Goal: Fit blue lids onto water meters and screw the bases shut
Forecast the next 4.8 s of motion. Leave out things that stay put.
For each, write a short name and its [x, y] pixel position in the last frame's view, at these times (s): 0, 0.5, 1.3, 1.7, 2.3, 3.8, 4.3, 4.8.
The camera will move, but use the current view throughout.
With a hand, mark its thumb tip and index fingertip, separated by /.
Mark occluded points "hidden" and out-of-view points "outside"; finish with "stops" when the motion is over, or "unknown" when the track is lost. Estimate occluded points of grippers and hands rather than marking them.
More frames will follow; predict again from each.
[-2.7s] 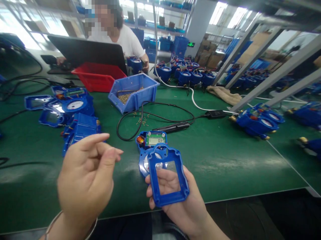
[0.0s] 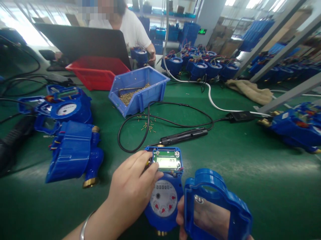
blue lid with clear window: [216, 210] [216, 212] [217, 212] [216, 213] hidden hidden [252, 167] [160, 165]
blue water meter with brass fittings: [162, 188] [163, 189] [163, 189] [163, 190] [163, 189] [164, 195] [162, 192] [160, 195]
left hand: [159, 170]/[157, 165] [159, 170]/[156, 167] [159, 170]/[156, 168] [159, 169]/[158, 164] [156, 168]/[161, 160] [162, 172]/[166, 162] [137, 170]/[131, 154] [153, 193]/[149, 151]
right hand: [252, 239]/[187, 197] outside/[189, 197] outside/[188, 201] outside/[191, 197] unknown

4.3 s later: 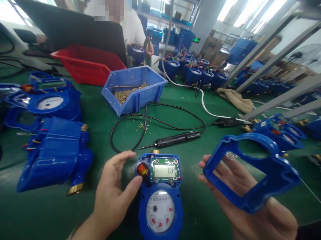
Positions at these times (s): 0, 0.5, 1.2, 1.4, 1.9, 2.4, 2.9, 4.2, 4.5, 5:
blue lid with clear window: [248, 172] [160, 169] [158, 171] [160, 172] [157, 172] [159, 169] [158, 168] hidden hidden hidden
blue water meter with brass fittings: [160, 197] [158, 200] [156, 203] [157, 203] [157, 202] [159, 201] [159, 198] [140, 199] [136, 206] [137, 201]
left hand: [134, 174]/[128, 156] [151, 198]/[146, 154] [152, 200]/[146, 155] [152, 201]/[145, 154] [152, 200]/[144, 155] [154, 175]/[146, 156] [155, 176]/[145, 155] [134, 203]/[141, 187] [133, 205]/[141, 185] [133, 200]/[138, 181]
right hand: [269, 193]/[227, 155] [169, 184]/[157, 152] [166, 186]/[155, 156] [168, 186]/[156, 157] [166, 185]/[155, 157] [166, 146]/[155, 156] [169, 147]/[159, 153] outside/[156, 229] outside [141, 207]/[142, 199]

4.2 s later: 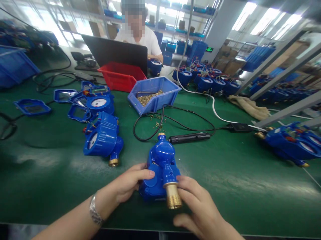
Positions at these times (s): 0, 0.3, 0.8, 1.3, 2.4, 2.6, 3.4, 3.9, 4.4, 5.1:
blue water meter with brass fittings: [160, 172] [159, 173] [159, 172] [149, 165] [147, 162] [147, 161] [146, 161] [147, 162] stops
black corded electric screwdriver: [190, 138] [190, 138] [190, 138] [190, 138] [190, 138] [190, 138] [190, 138] [190, 138] [190, 133] [234, 132]
left hand: [157, 173]/[160, 168] [157, 173]/[159, 166] [157, 169]/[157, 163] [142, 162]/[148, 159] [138, 159]/[144, 157] [138, 159]/[144, 157] [139, 160]/[145, 158] [139, 160]/[145, 158] [139, 161]/[144, 159] [142, 161]/[146, 160]
right hand: [174, 207]/[173, 190] [186, 197]/[166, 194] [163, 173]/[163, 170] [172, 131]/[168, 131] [158, 159]/[162, 153] [165, 133]/[166, 133] [164, 177]/[166, 180] [194, 139]/[198, 140] [197, 117]/[196, 120] [222, 131]/[229, 123]

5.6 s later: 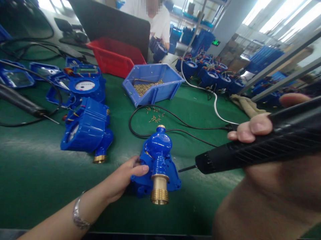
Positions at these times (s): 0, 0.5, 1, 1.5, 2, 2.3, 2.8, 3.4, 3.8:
black corded electric screwdriver: [235, 126] [217, 116] [178, 115] [187, 125] [269, 190] hidden [217, 164] hidden hidden

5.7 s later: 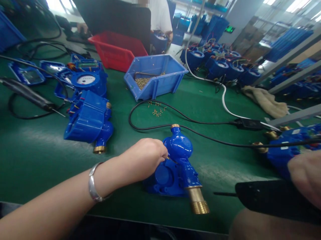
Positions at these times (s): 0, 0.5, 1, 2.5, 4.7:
left hand: [162, 158]/[162, 163] [160, 156]/[159, 165] [164, 169]/[159, 153] [154, 110]/[154, 112] [165, 171]/[163, 162]

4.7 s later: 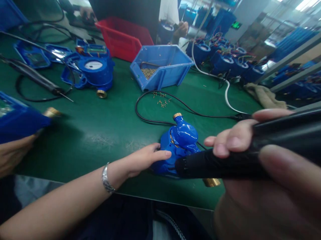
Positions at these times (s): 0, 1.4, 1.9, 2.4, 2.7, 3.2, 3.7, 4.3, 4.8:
blue lid with clear window: hidden hidden hidden hidden [195, 156] [204, 165] [202, 162] hidden hidden
blue water meter with brass fittings: [180, 151] [182, 149] [181, 132] [175, 138] [190, 152] [197, 158] [194, 159] [185, 170] [191, 178]
black corded electric screwdriver: [256, 151] [286, 105] [215, 124] [223, 128] stops
left hand: [173, 151]/[168, 148] [168, 150]/[162, 146] [228, 177]/[226, 151] [204, 172]/[197, 162] [176, 140]/[175, 140] [167, 148]/[167, 148] [184, 162]/[178, 157] [194, 211]/[191, 158] [153, 197]/[153, 205]

